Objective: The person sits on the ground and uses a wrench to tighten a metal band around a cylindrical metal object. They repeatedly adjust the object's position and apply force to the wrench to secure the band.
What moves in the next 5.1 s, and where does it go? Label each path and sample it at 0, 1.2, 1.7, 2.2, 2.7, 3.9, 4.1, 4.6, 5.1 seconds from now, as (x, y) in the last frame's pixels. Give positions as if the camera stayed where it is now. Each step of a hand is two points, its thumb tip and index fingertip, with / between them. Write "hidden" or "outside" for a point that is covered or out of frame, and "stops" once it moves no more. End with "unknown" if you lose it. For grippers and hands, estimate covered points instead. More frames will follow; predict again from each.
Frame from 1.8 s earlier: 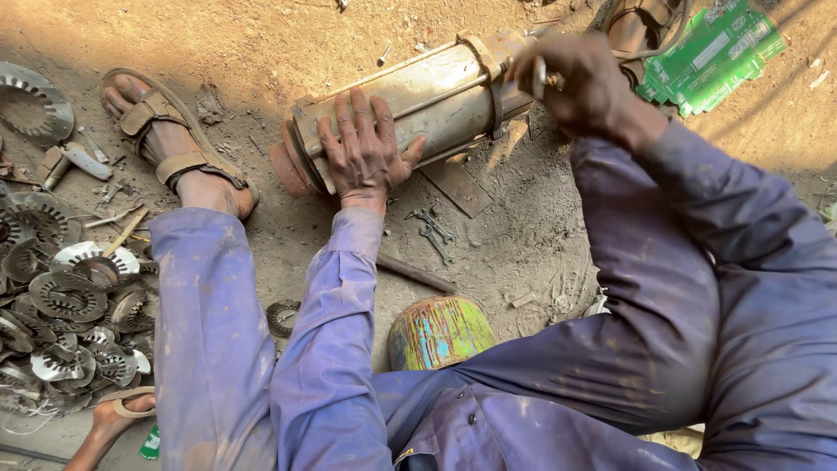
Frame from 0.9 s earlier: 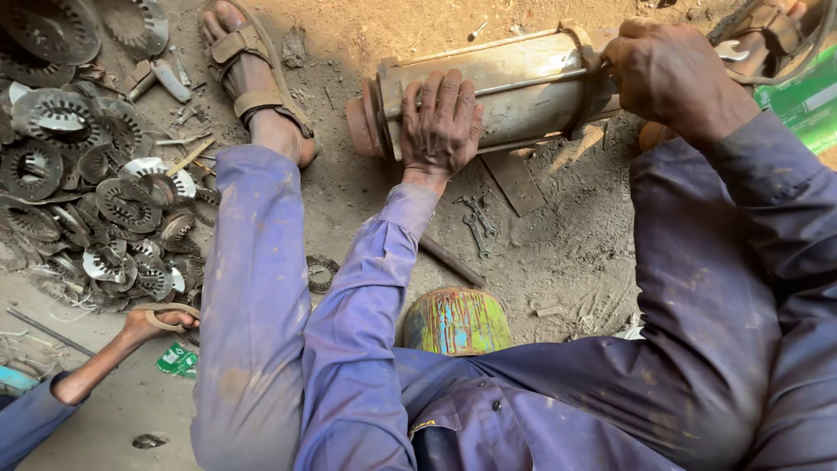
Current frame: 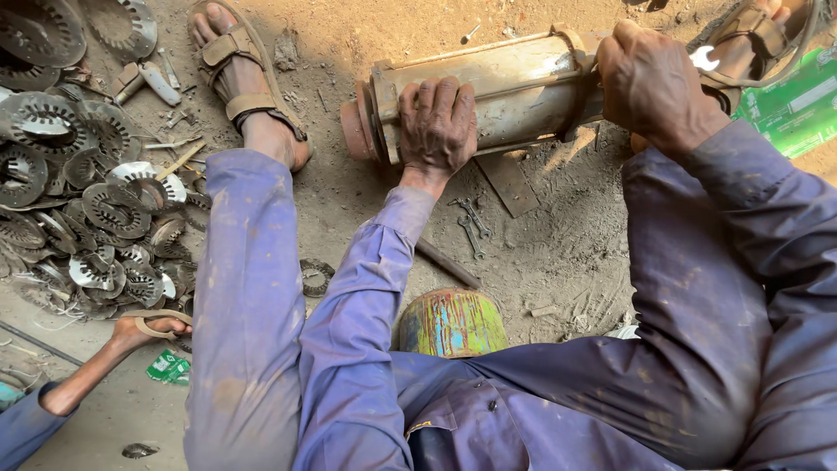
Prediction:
large steel wrench: (654, 60) (668, 63) (669, 64) (678, 64) (764, 53) hidden hidden (611, 148) (608, 142)
long thin metal tie rod: (504, 90) (504, 90) (504, 90) (504, 90) (577, 88) hidden hidden hidden hidden
left hand: (467, 102)/(463, 89) (487, 110)/(470, 89) (488, 114)/(471, 92) (488, 115)/(471, 93) (484, 116)/(467, 95) (480, 116)/(455, 92) (482, 114)/(455, 89) (488, 101)/(457, 75) (489, 100)/(459, 73)
right hand: (614, 50)/(627, 69) (617, 67)/(619, 71) (614, 68)/(603, 72) (609, 71)/(635, 82) (699, 58)/(695, 66) (764, 24)/(734, 46) (699, 83)/(705, 86) (629, 149)/(623, 143) (626, 137)/(614, 132)

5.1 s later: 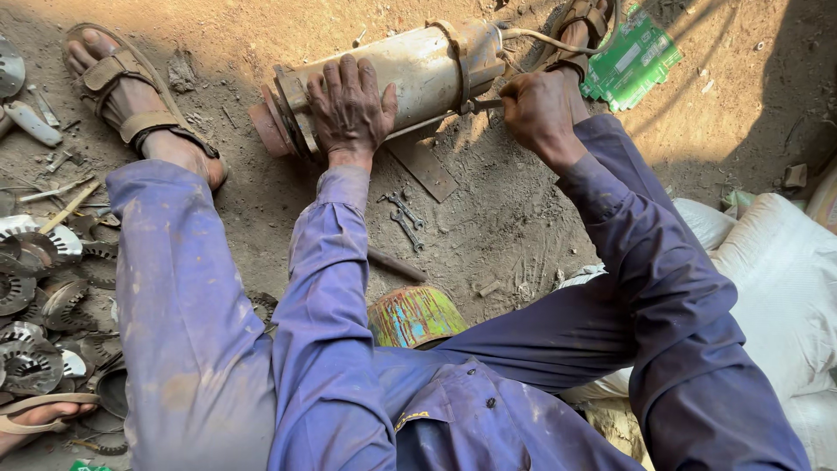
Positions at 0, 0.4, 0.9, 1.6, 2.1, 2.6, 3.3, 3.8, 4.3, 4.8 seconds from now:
large steel wrench: (497, 102) (495, 95) (484, 101) (480, 131) (466, 134) (505, 115) (487, 103) (476, 133) (489, 133) (497, 109)
left hand: (389, 85)/(357, 64) (389, 86)/(358, 65) (400, 88)/(355, 52) (398, 85)/(346, 53) (396, 91)/(346, 59) (398, 67)/(349, 52) (400, 75)/(352, 47) stops
right hand: (509, 95)/(499, 93) (510, 86)/(499, 91) (500, 87)/(505, 101) (483, 133)/(486, 150) (462, 133)/(464, 128) (513, 112)/(511, 121) (507, 90)/(514, 105) (464, 144)/(486, 137) (498, 147)/(499, 149) (513, 105)/(519, 124)

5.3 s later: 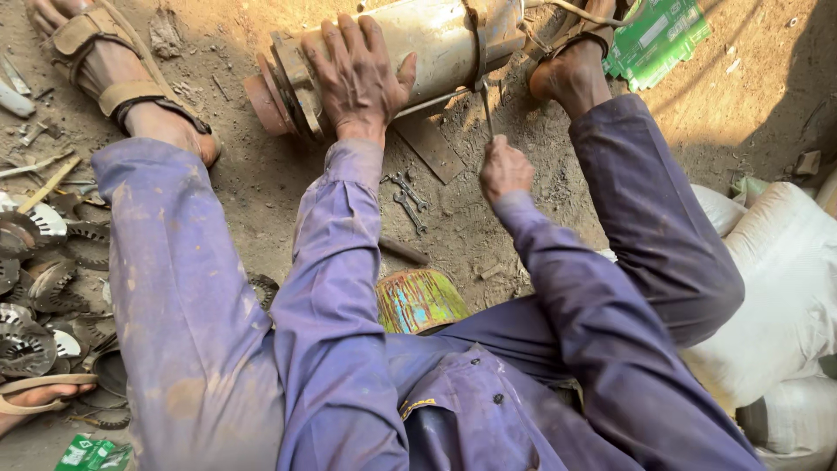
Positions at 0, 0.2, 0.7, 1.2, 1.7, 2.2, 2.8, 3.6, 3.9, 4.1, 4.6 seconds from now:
large steel wrench: (488, 115) (476, 111) (478, 113) (514, 98) (507, 85) (501, 99) (477, 114) (515, 82) (503, 78) stops
left hand: (409, 49)/(354, 14) (407, 54)/(353, 19) (408, 49)/(353, 13) (411, 48)/(355, 12) (407, 51)/(354, 16) (398, 56)/(348, 20) (397, 63)/(347, 26) (321, 56)/(291, 39) (312, 49)/(286, 36) (314, 51)/(284, 33) (316, 56)/(288, 36)
right hand: (488, 128)/(494, 144) (476, 121)/(481, 114) (482, 128)/(478, 121) (528, 94)/(530, 97) (521, 74)/(525, 81) (515, 102)/(518, 120) (481, 120)/(481, 126) (527, 84)/(536, 85) (532, 72)/(537, 84) (531, 65)/(535, 77) (530, 65)/(533, 73)

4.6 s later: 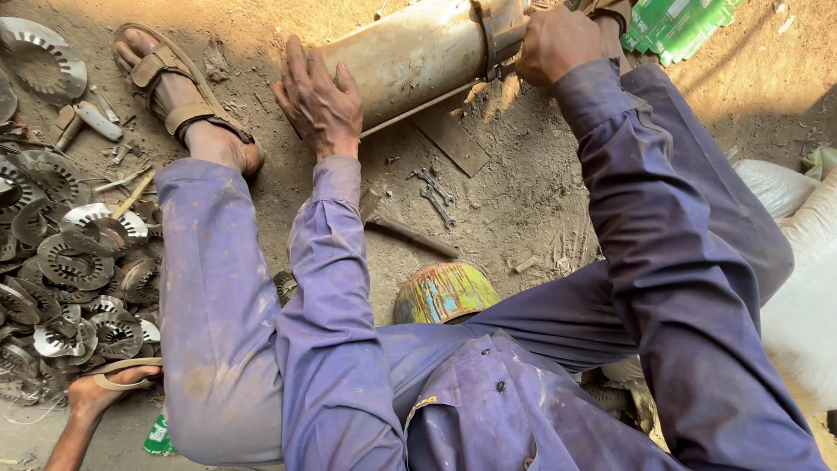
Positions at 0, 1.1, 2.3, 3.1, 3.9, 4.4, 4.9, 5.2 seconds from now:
large steel wrench: (518, 60) (496, 101) (515, 72) (499, 95) (524, 80) (517, 93) (501, 96) (528, 119)
right hand: (545, 45)/(550, 53) (502, 122)/(506, 108) (542, 62)/(546, 75) (497, 89)/(499, 86) (535, 78)/(547, 82) (528, 104)/(536, 122) (495, 101)/(497, 107) (523, 116)/(520, 128)

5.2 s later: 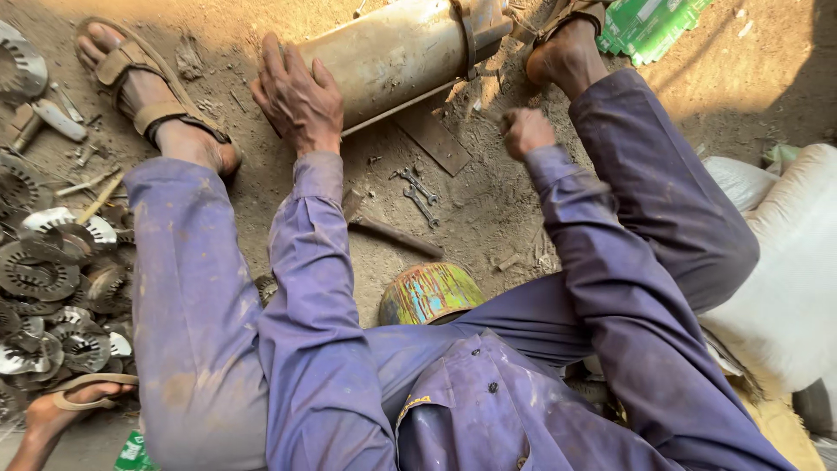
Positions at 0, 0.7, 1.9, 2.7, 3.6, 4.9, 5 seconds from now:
large steel wrench: (507, 118) (497, 73) (502, 76) (481, 137) (476, 128) stops
right hand: (503, 114)/(500, 127) (523, 62)/(526, 80) (514, 74)/(520, 71) (491, 134)/(494, 147) (477, 61)/(480, 74) (479, 124)/(483, 120) (483, 137)/(485, 133)

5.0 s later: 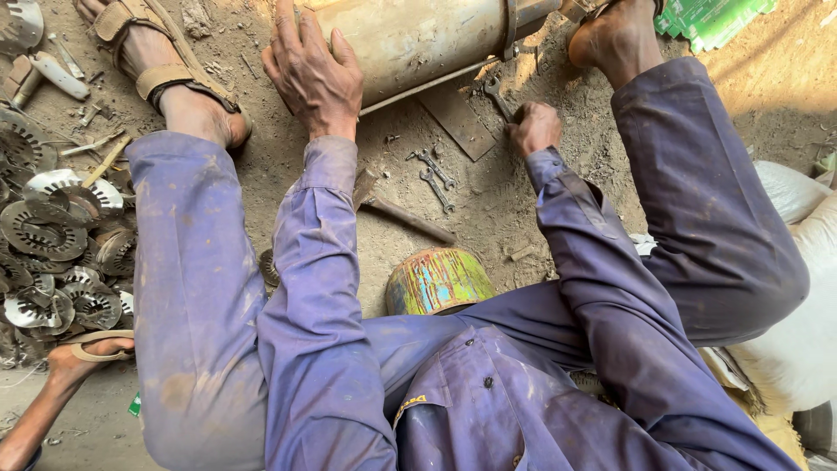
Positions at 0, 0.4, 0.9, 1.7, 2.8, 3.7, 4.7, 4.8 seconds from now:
large steel wrench: (502, 106) (505, 106) (548, 39) (520, 73) (543, 47) (509, 77) (500, 86) (500, 86)
left hand: (334, 33)/(302, 8) (334, 23)/(305, 2) (338, 11)/outside (341, 17)/outside (340, 12)/outside (342, 20)/outside (330, 20)/(304, 2) (330, 22)/(303, 2)
right hand: (510, 118)/(513, 113) (517, 118)/(517, 112) (570, 19)/(574, 19) (518, 77)/(522, 90) (558, 38)/(560, 39) (517, 99)/(520, 113) (518, 34)/(518, 35) (515, 31)/(516, 36)

